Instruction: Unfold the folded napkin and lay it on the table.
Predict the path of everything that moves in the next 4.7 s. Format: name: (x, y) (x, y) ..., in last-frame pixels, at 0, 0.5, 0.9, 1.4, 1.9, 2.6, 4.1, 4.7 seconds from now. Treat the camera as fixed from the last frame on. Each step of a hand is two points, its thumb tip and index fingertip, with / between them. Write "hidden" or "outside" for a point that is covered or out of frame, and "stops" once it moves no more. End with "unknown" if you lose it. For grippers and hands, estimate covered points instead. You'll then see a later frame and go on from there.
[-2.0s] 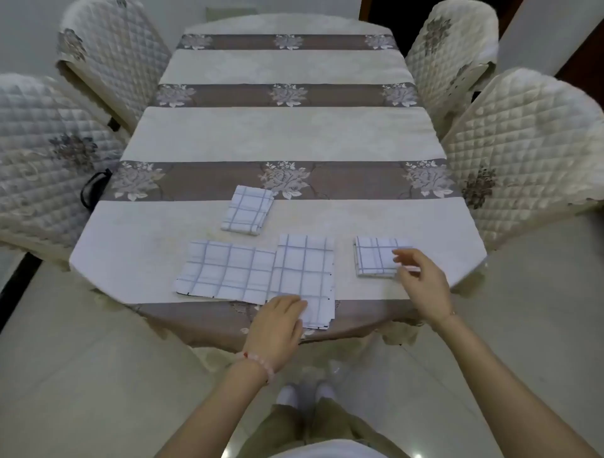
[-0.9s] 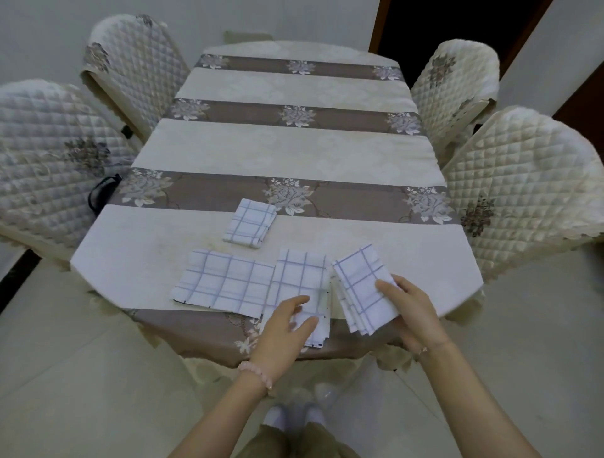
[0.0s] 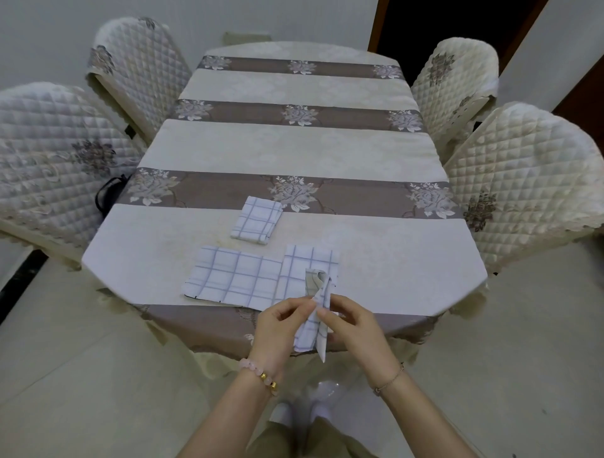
white checked napkin: (317, 313) (310, 306) (325, 296) (328, 291) (325, 300) (319, 339) (300, 298) (306, 286)
left hand: (313, 303)/(318, 305) (283, 289)/(288, 290) (317, 301)/(310, 282) (329, 304)/(333, 309) (322, 313)/(324, 327) (241, 256)/(246, 268) (334, 301)/(333, 291) (221, 221)/(223, 239)
right hand: (316, 306)/(311, 295) (334, 299)/(335, 313) (345, 291)/(335, 292) (329, 295)/(318, 287) (327, 300)/(321, 294) (376, 285)/(369, 283) (340, 301)/(328, 295) (394, 261)/(385, 263)

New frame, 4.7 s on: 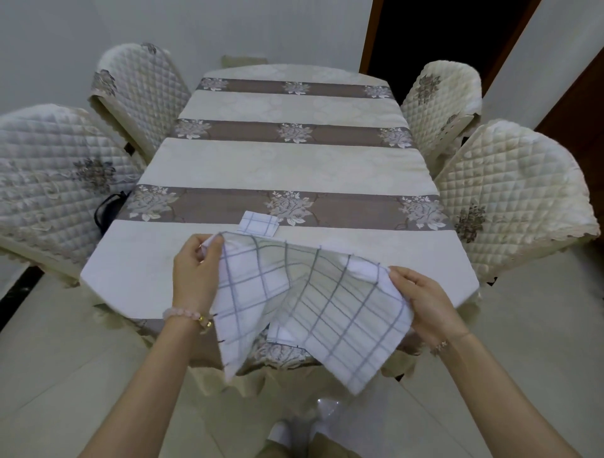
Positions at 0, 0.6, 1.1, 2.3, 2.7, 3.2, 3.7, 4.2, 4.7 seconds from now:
white checked napkin: (302, 297) (304, 316) (284, 310) (296, 281) (297, 304) (286, 327) (290, 324) (271, 291) (395, 286)
left hand: (219, 235)/(222, 253) (228, 269)/(224, 279) (199, 282)/(191, 283) (195, 229)/(198, 235) (180, 241)/(177, 245) (182, 278)/(186, 285) (187, 299)/(185, 289) (115, 273)/(109, 260) (239, 239)/(236, 229)
right hand: (387, 272)/(378, 273) (384, 265)/(376, 267) (367, 331)/(366, 332) (413, 248)/(404, 246) (408, 239)/(403, 246) (386, 305)/(387, 309) (395, 302)/(392, 302) (410, 263)/(398, 254) (564, 286)/(526, 275)

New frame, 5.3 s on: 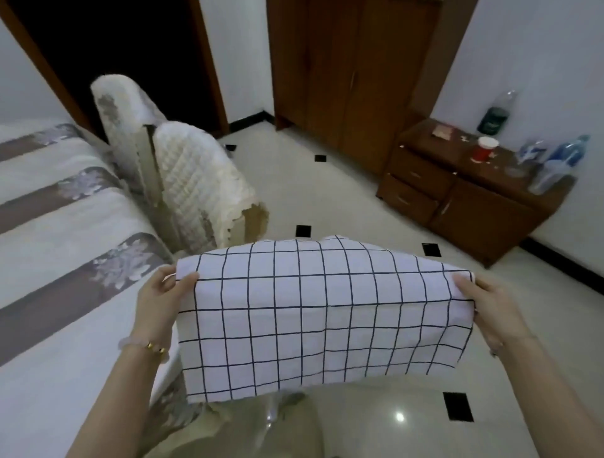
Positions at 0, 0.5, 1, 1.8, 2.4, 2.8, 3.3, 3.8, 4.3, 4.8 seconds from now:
white checked napkin: (325, 316) (376, 201) (336, 142) (237, 95) (162, 71) (85, 45) (29, 72) (18, 143) (42, 171) (30, 177)
left hand: (198, 272)/(195, 265) (300, 161)/(298, 162) (272, 129)/(271, 135) (184, 93)/(184, 99) (115, 68)/(118, 73) (37, 31)/(40, 32) outside (1, 154)/outside (20, 193)/(25, 210) (2, 199)/(10, 209)
right hand: (449, 277)/(444, 277) (468, 170)/(462, 170) (391, 114)/(386, 114) (257, 67)/(255, 70) (165, 47)/(163, 46) (77, 26)/(77, 26) outside outside outside outside

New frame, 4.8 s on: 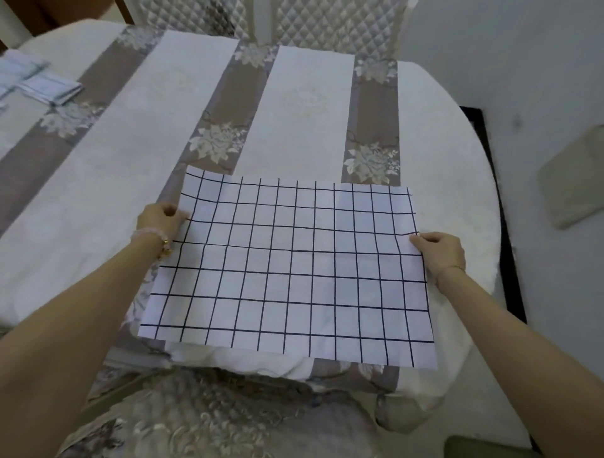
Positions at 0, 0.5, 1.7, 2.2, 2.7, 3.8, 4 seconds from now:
white checked napkin: (293, 263) (284, 256) (287, 256) (290, 242) stops
left hand: (188, 209)/(183, 214) (184, 204)/(179, 213) (237, 295)/(229, 259) (229, 266)/(223, 243) (236, 277)/(218, 228) outside outside
right hand: (412, 234)/(414, 237) (403, 235)/(407, 241) (369, 240)/(372, 220) (371, 265)/(371, 246) (371, 316)/(371, 301) outside outside

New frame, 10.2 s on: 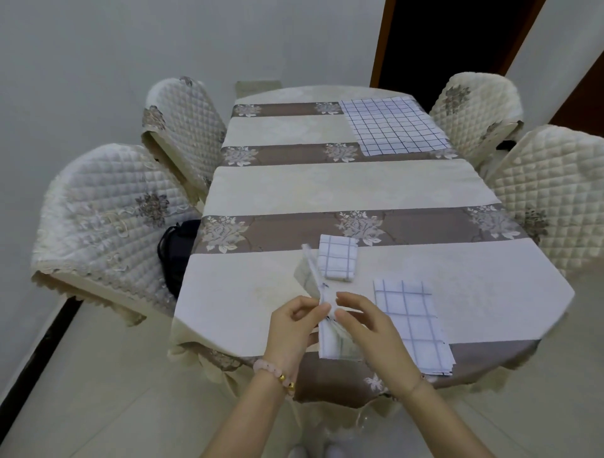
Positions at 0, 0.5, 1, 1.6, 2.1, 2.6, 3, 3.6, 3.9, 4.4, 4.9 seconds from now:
white checked napkin: (327, 304) (324, 319) (336, 323) (355, 332) (329, 342) (318, 337) (326, 354) (325, 357) (329, 352) (321, 329) (302, 314)
left hand: (326, 303)/(328, 305) (292, 309)/(291, 315) (284, 330)/(284, 307) (305, 337)/(307, 335) (302, 317)/(306, 323) (300, 292)/(300, 288) (302, 283)/(309, 297) (311, 302)/(316, 310) (301, 305)/(303, 314) (235, 276)/(240, 282) (225, 267)/(228, 272)
right hand: (335, 307)/(334, 291) (356, 307)/(353, 302) (388, 303)/(378, 296) (407, 323)/(401, 315) (332, 283)/(325, 253) (319, 291)/(315, 293) (319, 300)/(305, 294) (313, 306)/(310, 306) (339, 300)/(338, 310) (389, 268)/(383, 272) (380, 296)/(378, 297)

